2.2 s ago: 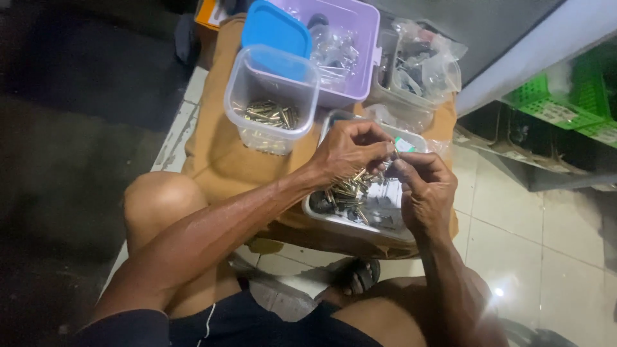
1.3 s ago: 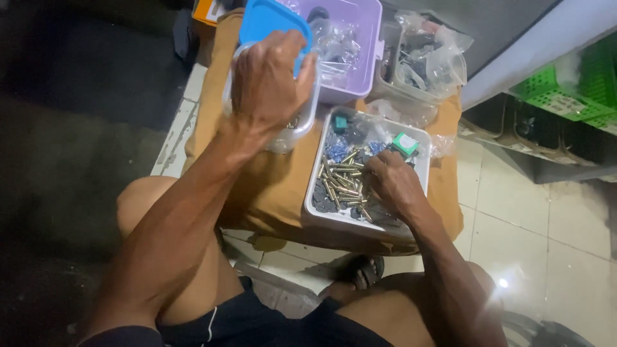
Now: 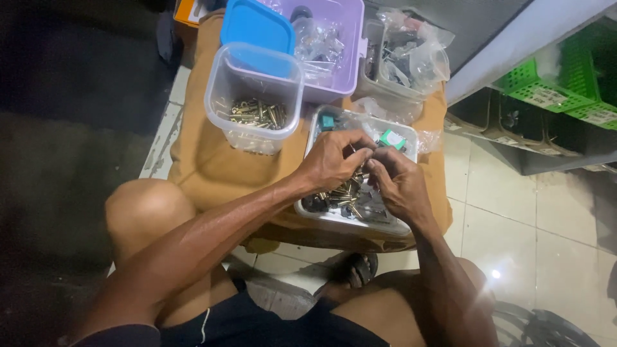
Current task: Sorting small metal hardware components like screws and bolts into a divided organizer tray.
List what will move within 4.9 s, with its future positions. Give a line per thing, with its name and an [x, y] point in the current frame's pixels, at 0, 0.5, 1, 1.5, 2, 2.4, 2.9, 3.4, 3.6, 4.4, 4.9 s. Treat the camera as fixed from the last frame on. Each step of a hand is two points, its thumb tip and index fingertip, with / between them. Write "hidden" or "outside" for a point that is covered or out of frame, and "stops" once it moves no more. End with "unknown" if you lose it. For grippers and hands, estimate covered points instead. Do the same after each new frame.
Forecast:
left hand: [367, 149]/[376, 147] [367, 139]/[366, 138] [364, 133]/[363, 141] [362, 134]/[362, 150] [367, 141]/[370, 138] [358, 135]/[356, 154] [357, 144]/[357, 149] [361, 144]/[361, 149] [360, 143]/[360, 149] [364, 119]/[364, 124] [263, 77]/[260, 82]
right hand: [370, 159]/[364, 160] [380, 153]/[385, 147] [390, 150]/[389, 148] [385, 151]/[386, 148] [390, 149]/[389, 146] [382, 151]/[385, 148] [386, 149]/[387, 145] [381, 152]/[384, 149] [378, 154]/[381, 150] [388, 146]/[383, 147] [354, 182]/[359, 182]

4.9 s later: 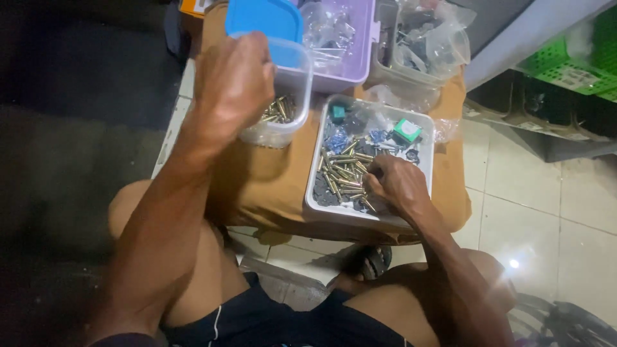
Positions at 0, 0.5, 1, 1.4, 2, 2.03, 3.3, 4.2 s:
left hand: [271, 68]/[267, 73] [316, 33]/[325, 47] [374, 162]/[377, 160] [379, 166]/[382, 169] [379, 143]/[384, 138] [379, 141]/[383, 136] [380, 130]/[381, 139] [381, 128]/[378, 140]
right hand: [367, 175]/[372, 174] [381, 166]/[382, 165] [397, 149]/[399, 135] [393, 151]/[388, 146] [406, 144]/[391, 138] [407, 144]/[393, 138] [404, 146]/[404, 141] [404, 144]/[407, 139]

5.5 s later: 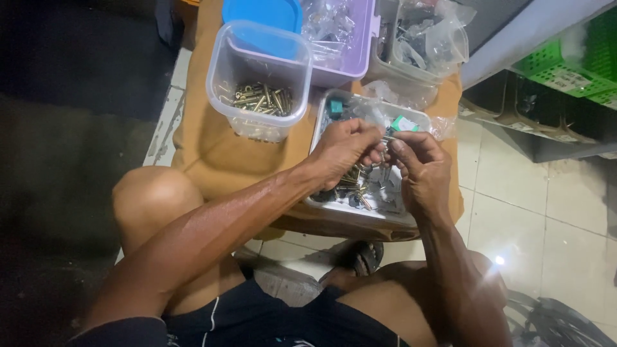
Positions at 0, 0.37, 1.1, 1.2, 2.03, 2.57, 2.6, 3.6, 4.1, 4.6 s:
small brass pin: [388, 139] [388, 83] hidden hidden hidden hidden hidden hidden hidden hidden
small brass pin: hidden hidden hidden hidden [385, 145] [388, 142] [388, 142] [396, 134] [384, 141] [398, 135]
left hand: [382, 134]/[380, 135] [368, 82]/[371, 82] [284, 80]/[280, 80] [289, 42]/[284, 45] [378, 163]/[383, 161] [381, 141]/[388, 140] [379, 141]/[385, 139] [378, 128]/[383, 121] [374, 127]/[373, 149] [384, 127]/[383, 128]
right hand: [394, 140]/[396, 133] [392, 147]/[389, 138] [386, 159]/[387, 154] [389, 156]/[392, 156] [381, 148]/[378, 148] [381, 150]/[375, 151] [381, 150]/[375, 152] [406, 138]/[406, 133] [394, 142]/[397, 136] [414, 137]/[408, 130]

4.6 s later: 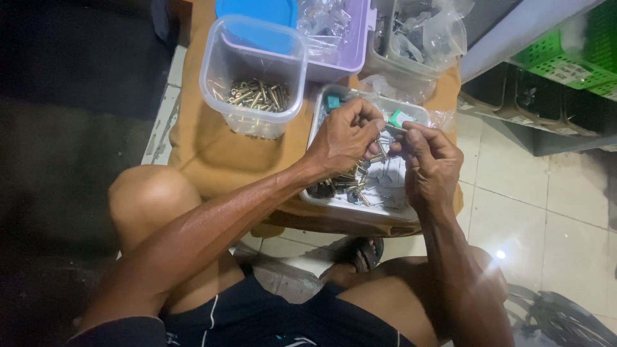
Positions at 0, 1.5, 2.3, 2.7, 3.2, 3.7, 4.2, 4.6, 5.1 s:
small brass pin: [395, 129] [386, 134] [384, 138] [384, 95] hidden hidden hidden hidden hidden
small brass pin: hidden hidden hidden hidden hidden [381, 138] [389, 127] [396, 124] [397, 125]
left hand: [381, 121]/[381, 123] [375, 127]/[376, 129] [372, 127]/[376, 134] [371, 90]/[375, 101] [270, 56]/[277, 71] [369, 86]/[368, 91] [384, 135]/[383, 136] [390, 121]/[393, 111] [385, 117]/[384, 115]
right hand: [411, 131]/[406, 124] [397, 136]/[397, 130] [392, 139]/[394, 133] [397, 134]/[398, 129] [387, 150]/[384, 150] [394, 140]/[391, 138] [405, 122]/[401, 116] [408, 122]/[402, 121] [410, 121]/[405, 120]

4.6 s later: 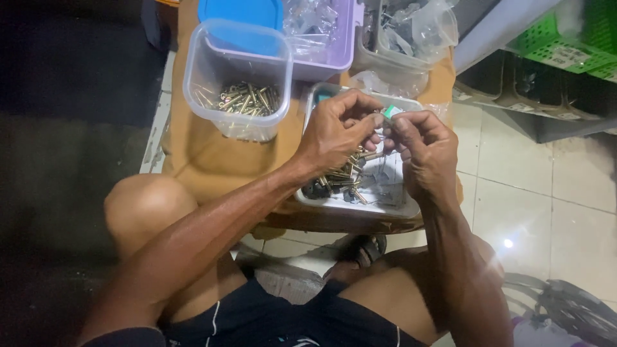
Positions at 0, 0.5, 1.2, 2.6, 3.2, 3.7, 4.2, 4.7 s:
small brass pin: [387, 121] [387, 122] [384, 125] [379, 127] [377, 129] [375, 136] [379, 124] [373, 126]
left hand: [379, 119]/[383, 108] [375, 114]/[374, 113] [376, 116]/[375, 114] [368, 116]/[367, 119] [369, 120]/[368, 120] [363, 123]/[366, 120] [363, 122]/[366, 123] [366, 120]/[371, 121]
right hand: [399, 119]/[393, 118] [400, 118]/[396, 117] [391, 125]/[396, 122] [383, 132]/[392, 126] [379, 133]/[386, 130] [384, 128]/[379, 136] [386, 127]/[391, 122] [375, 131]/[378, 126]

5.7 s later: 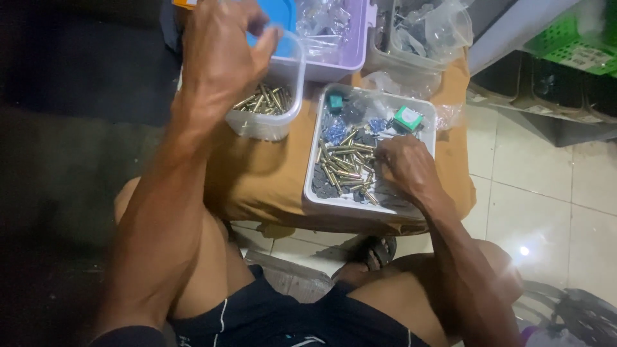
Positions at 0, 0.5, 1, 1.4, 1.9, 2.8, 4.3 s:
small brass pin: hidden [384, 134] [395, 132] [397, 129] [390, 132] [396, 129] [391, 134]
left hand: [280, 26]/[266, 31] [372, 129]/[387, 124] [382, 121]/[377, 137] [384, 123]/[389, 121] [375, 117]/[373, 136] [383, 121]/[383, 132] [372, 127]/[373, 127]
right hand: [385, 157]/[376, 161] [387, 141]/[383, 141] [397, 134]/[403, 128] [407, 131]/[405, 128] [398, 133]/[402, 127] stops

